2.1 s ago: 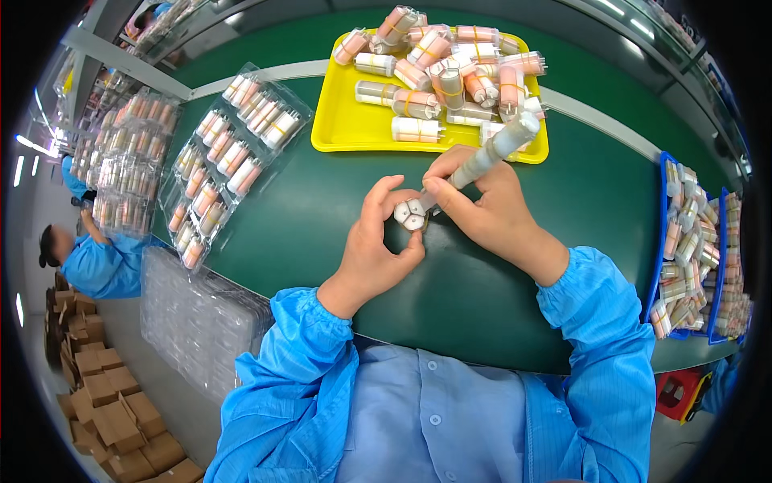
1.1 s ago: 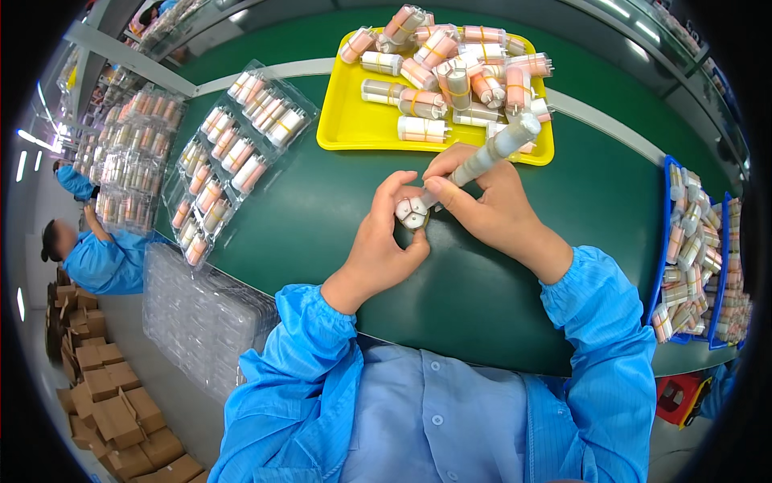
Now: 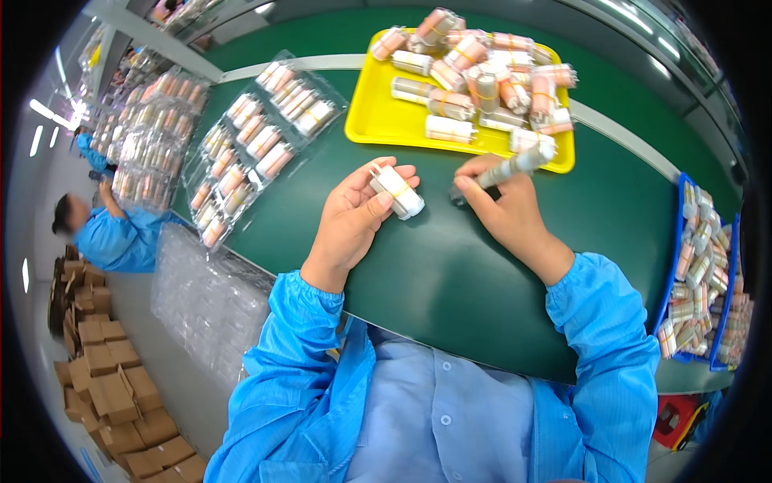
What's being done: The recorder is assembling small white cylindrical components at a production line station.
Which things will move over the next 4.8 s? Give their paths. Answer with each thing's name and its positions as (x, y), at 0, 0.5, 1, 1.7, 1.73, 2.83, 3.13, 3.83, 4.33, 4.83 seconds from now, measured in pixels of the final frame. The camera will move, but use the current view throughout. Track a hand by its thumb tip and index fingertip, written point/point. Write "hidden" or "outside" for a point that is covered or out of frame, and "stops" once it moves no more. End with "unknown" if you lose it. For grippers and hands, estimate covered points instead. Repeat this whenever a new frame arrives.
gray tape-wrapped hand tool: (507, 169) (500, 180) (494, 187) (525, 163) (526, 167) (520, 160) (511, 164) (500, 173) (519, 154) (515, 153)
banded bundle of three cylinders: (397, 192) (185, 170) (198, 177) stops
banded bundle of three cylinders: (388, 43) (388, 43) (388, 43) (426, 179) (431, 189) (438, 198) stops
left hand: (391, 192)/(395, 158) (197, 175)/(183, 157) (316, 77)/(319, 61) (423, 185)/(422, 145) (429, 197)/(429, 156) (446, 219)/(429, 161) (443, 226)/(434, 164) (445, 227)/(439, 162) (443, 221)/(434, 167) (442, 226)/(440, 165)
right hand: (462, 180)/(464, 177) (461, 190)/(465, 184) (456, 194)/(461, 186) (468, 169)/(472, 164) (468, 171)/(472, 165) (464, 174)/(466, 171) (462, 184)/(465, 177) (456, 190)/(461, 180) (464, 173)/(465, 168) (458, 177)/(461, 171)

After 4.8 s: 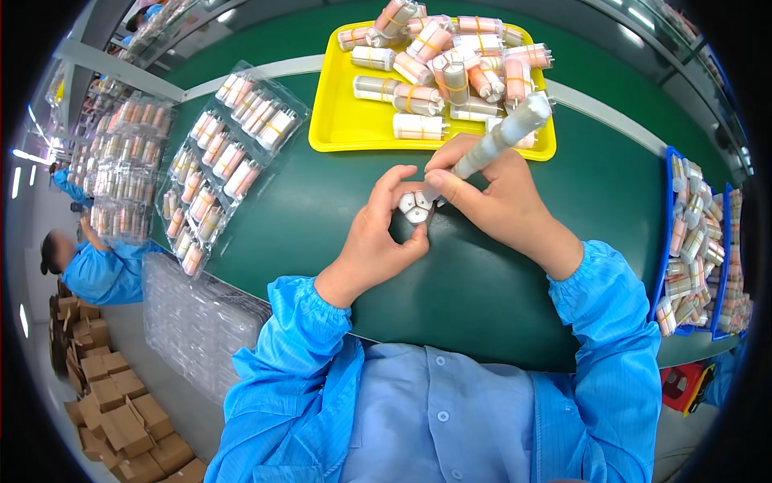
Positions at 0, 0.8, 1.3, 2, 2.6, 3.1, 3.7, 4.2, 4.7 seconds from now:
gray tape-wrapped hand tool: (491, 146) (496, 145) (474, 177) (469, 176) (475, 162) (470, 159) (475, 172) (473, 173) (466, 179)
banded bundle of three cylinders: (416, 206) (393, 193) (152, 192) (149, 200) (144, 225) (144, 225) hidden hidden hidden
clear plastic compartment tray: hidden hidden hidden hidden (197, 324) (83, 312) (238, 155) (230, 154) (220, 153)
left hand: (421, 229)/(412, 165) (385, 189)/(383, 155) (161, 186)/(148, 175) (167, 179)/(154, 173) (257, 363)/(249, 355) (137, 406)/(128, 401) (177, 247)/(174, 232) (173, 239)/(172, 225) (251, 81)/(246, 53)
right hand: (431, 180)/(434, 172) (442, 166)/(444, 163) (435, 190)/(440, 184) (438, 192)/(442, 184) (440, 179)/(443, 173) (437, 176)/(441, 172) (438, 187)/(444, 180) (436, 189)/(441, 183) (430, 195)/(435, 185)

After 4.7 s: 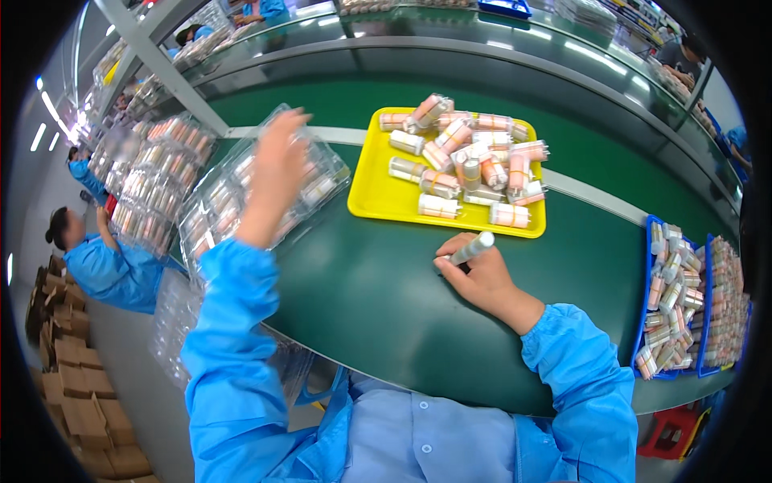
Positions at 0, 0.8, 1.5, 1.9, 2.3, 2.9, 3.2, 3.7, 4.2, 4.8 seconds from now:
gray tape-wrapped hand tool: (468, 251) (499, 230) (477, 251) (491, 238) (488, 246) (492, 232) (481, 235) (498, 222) (481, 245) (500, 250)
banded bundle of three cylinders: (431, 110) (427, 273) (425, 276) (428, 275) (427, 275) (425, 270) (427, 272) (419, 263) (412, 259) (428, 275)
left hand: (302, 142)/(303, 117) (428, 287)/(432, 255) (429, 286)/(429, 252) (423, 293)/(423, 239) (425, 294)/(426, 239) (428, 289)/(423, 239) (428, 292)/(426, 241) (418, 279)/(418, 244) (411, 273)/(418, 236) (427, 293)/(432, 259)
right hand: (438, 263)/(443, 255) (454, 246)/(457, 243) (437, 264)/(442, 257) (443, 257)/(448, 252) (440, 261)/(447, 252) (444, 252)/(447, 245) (438, 258)/(443, 249) (448, 242)/(452, 236) (444, 258)/(446, 251) (445, 261)/(453, 254)

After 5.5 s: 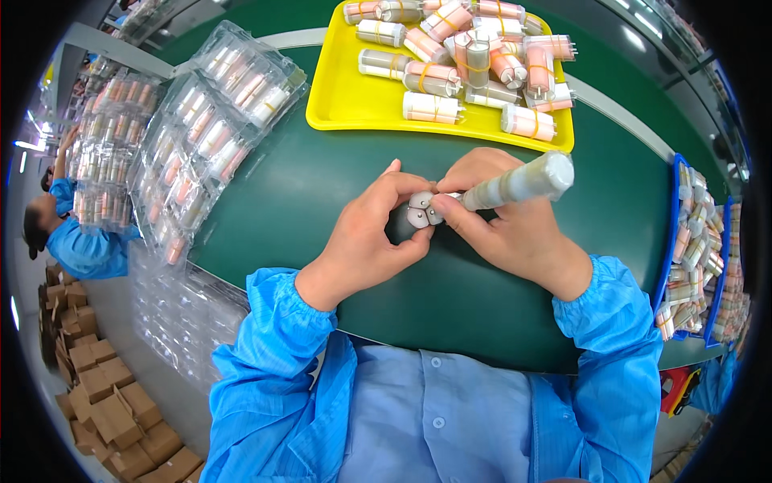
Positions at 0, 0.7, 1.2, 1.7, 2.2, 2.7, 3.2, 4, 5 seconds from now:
gray tape-wrapped hand tool: (507, 188) (499, 185) (538, 149) (489, 165) (491, 169) (480, 173) (497, 156) (500, 184) (510, 161)
banded bundle of three cylinders: (423, 210) (423, 209) (421, 201) (387, 178) (165, 194) (177, 198) stops
banded bundle of three cylinders: (431, 109) (431, 109) (431, 109) (431, 109) (431, 109) (431, 109) (409, 116) (427, 206) (425, 201)
left hand: (423, 228)/(428, 186) (423, 226)/(427, 186) (419, 225)/(423, 176) (370, 170)/(382, 140) (171, 204)/(159, 182) (342, 113)/(339, 80) (407, 141)/(409, 103) (429, 225)/(427, 187) (424, 213)/(425, 166)
right hand: (436, 204)/(444, 188) (433, 205)/(441, 195) (467, 169)/(473, 164) (446, 177)/(456, 173) (449, 178)/(457, 174) (442, 184)/(453, 176) (448, 174)/(456, 167) (441, 200)/(456, 188) (445, 183)/(454, 176)

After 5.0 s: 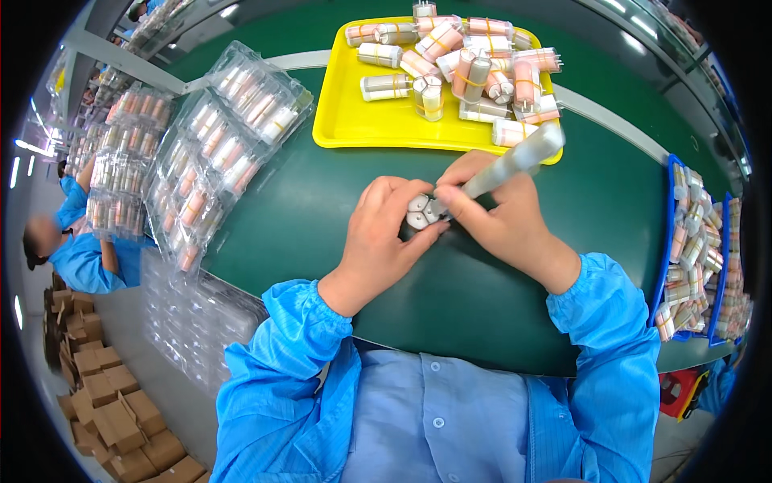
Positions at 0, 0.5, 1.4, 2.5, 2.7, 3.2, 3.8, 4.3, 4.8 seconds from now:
gray tape-wrapped hand tool: (499, 171) (496, 171) (485, 165) (495, 162) (516, 161) (494, 177) (497, 167) (501, 152) (507, 142)
banded bundle of three cylinders: (422, 211) (421, 210) (382, 194) (222, 160) stops
banded bundle of three cylinders: (385, 87) (385, 87) (385, 87) (391, 132) (422, 202) (423, 207) (423, 205) (425, 203) (417, 186)
left hand: (423, 223)/(423, 179) (424, 234)/(417, 170) (370, 192)/(376, 153) (394, 138)/(379, 99) (430, 219)/(417, 181) (434, 222)/(417, 184) (428, 219)/(418, 167) (425, 224)/(423, 160) (421, 206)/(404, 158)
right hand: (440, 194)/(448, 188) (436, 194)/(441, 184) (442, 185)/(446, 181) (445, 182)/(447, 177) (454, 176)/(457, 172) (438, 195)/(445, 187) (441, 186)/(444, 181) (444, 174)/(446, 167) (454, 156)/(454, 153)

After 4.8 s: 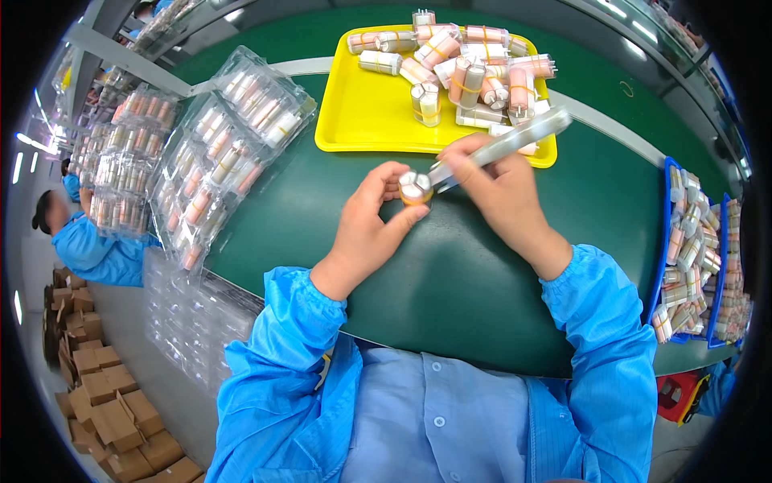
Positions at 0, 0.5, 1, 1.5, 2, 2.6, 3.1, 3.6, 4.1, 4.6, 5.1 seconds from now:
gray tape-wrapped hand tool: (502, 146) (479, 174) (472, 177) (521, 149) (501, 154) (504, 145) (512, 141) (503, 144) (479, 177) (484, 179) (475, 178)
banded bundle of three cylinders: (415, 188) (233, 115) (271, 114) stops
banded bundle of three cylinders: (426, 104) (426, 104) (426, 104) (429, 187) (431, 188) (432, 189) (432, 190) (435, 188) (238, 95) (149, 209) (162, 193)
left hand: (419, 208)/(403, 162) (237, 124)/(231, 99) (412, 99)/(403, 71) (435, 199)/(432, 154) (436, 199)/(427, 157) (438, 210)/(428, 153) (438, 210)/(429, 152) (436, 210)/(424, 165) (255, 110)/(235, 82) (162, 217)/(149, 190) (168, 211)/(160, 191)
right hand: (450, 159)/(450, 156) (436, 187)/(443, 179) (433, 191)/(441, 181) (465, 158)/(464, 158) (450, 169)/(453, 167) (454, 163)/(456, 160) (458, 158)/(456, 157) (455, 162)/(456, 158) (442, 185)/(448, 181) (446, 188)/(451, 184) (438, 190)/(445, 184)

